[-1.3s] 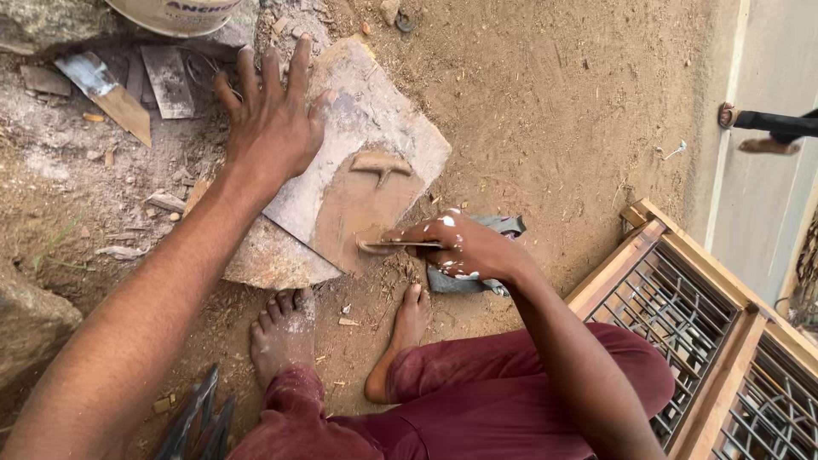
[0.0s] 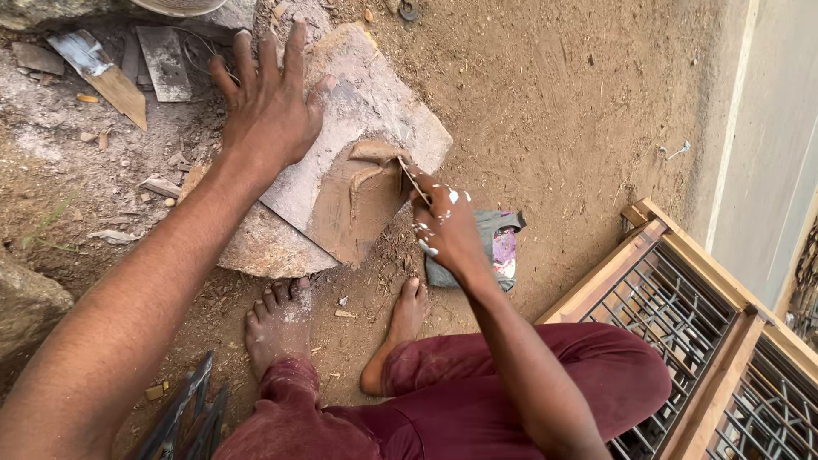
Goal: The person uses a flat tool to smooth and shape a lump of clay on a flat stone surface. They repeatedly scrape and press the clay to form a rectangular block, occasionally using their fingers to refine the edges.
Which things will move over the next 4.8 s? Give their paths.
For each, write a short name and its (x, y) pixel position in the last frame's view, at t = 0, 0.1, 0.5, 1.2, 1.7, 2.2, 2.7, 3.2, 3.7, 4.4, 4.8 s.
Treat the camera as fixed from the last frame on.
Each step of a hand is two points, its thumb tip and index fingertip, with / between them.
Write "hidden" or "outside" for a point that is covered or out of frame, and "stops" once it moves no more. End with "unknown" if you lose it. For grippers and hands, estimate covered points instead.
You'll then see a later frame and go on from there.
flat rectangular metal scraper: (413, 180) (398, 186) (335, 250) (357, 273) (373, 160) (349, 267) (333, 272) (409, 169) (378, 229) (353, 236) (399, 288)
left hand: (324, 92)/(293, 26) (315, 103)/(293, 24) (314, 88)/(291, 18) (311, 88)/(289, 12) (313, 107)/(282, 17) (317, 92)/(280, 11) (316, 96)/(280, 15) (314, 106)/(284, 22) (314, 94)/(280, 25) (307, 95)/(276, 27) (302, 92)/(265, 11)
right hand: (422, 205)/(412, 183) (406, 214)/(396, 189) (361, 274)/(340, 230) (391, 292)/(351, 257) (400, 182)/(371, 159) (385, 272)/(351, 257) (353, 305)/(317, 256) (444, 191)/(411, 153) (395, 258)/(376, 215) (370, 259)/(344, 220) (440, 314)/(412, 294)

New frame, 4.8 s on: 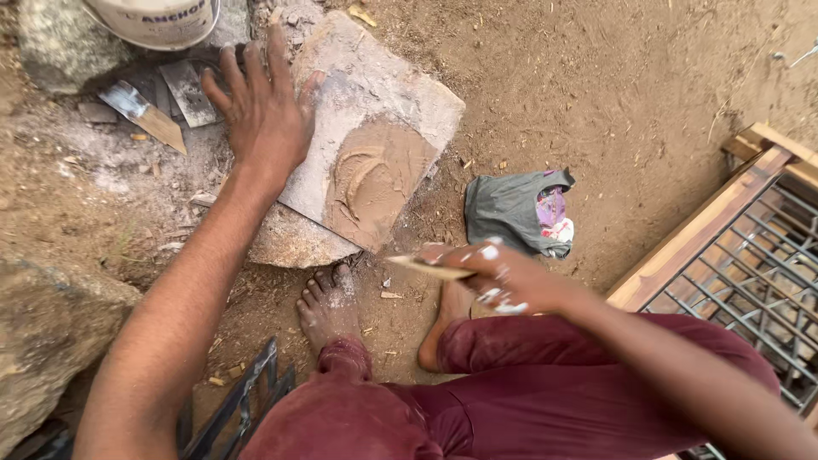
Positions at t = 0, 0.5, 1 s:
flat rectangular metal scraper: (428, 267) (739, 109) (479, 120)
left hand: (315, 97)/(268, 32) (354, 127)/(322, 68) (341, 169)/(291, 81)
right hand: (469, 290)/(443, 272) (743, 131)/(733, 108) (499, 128)/(481, 126)

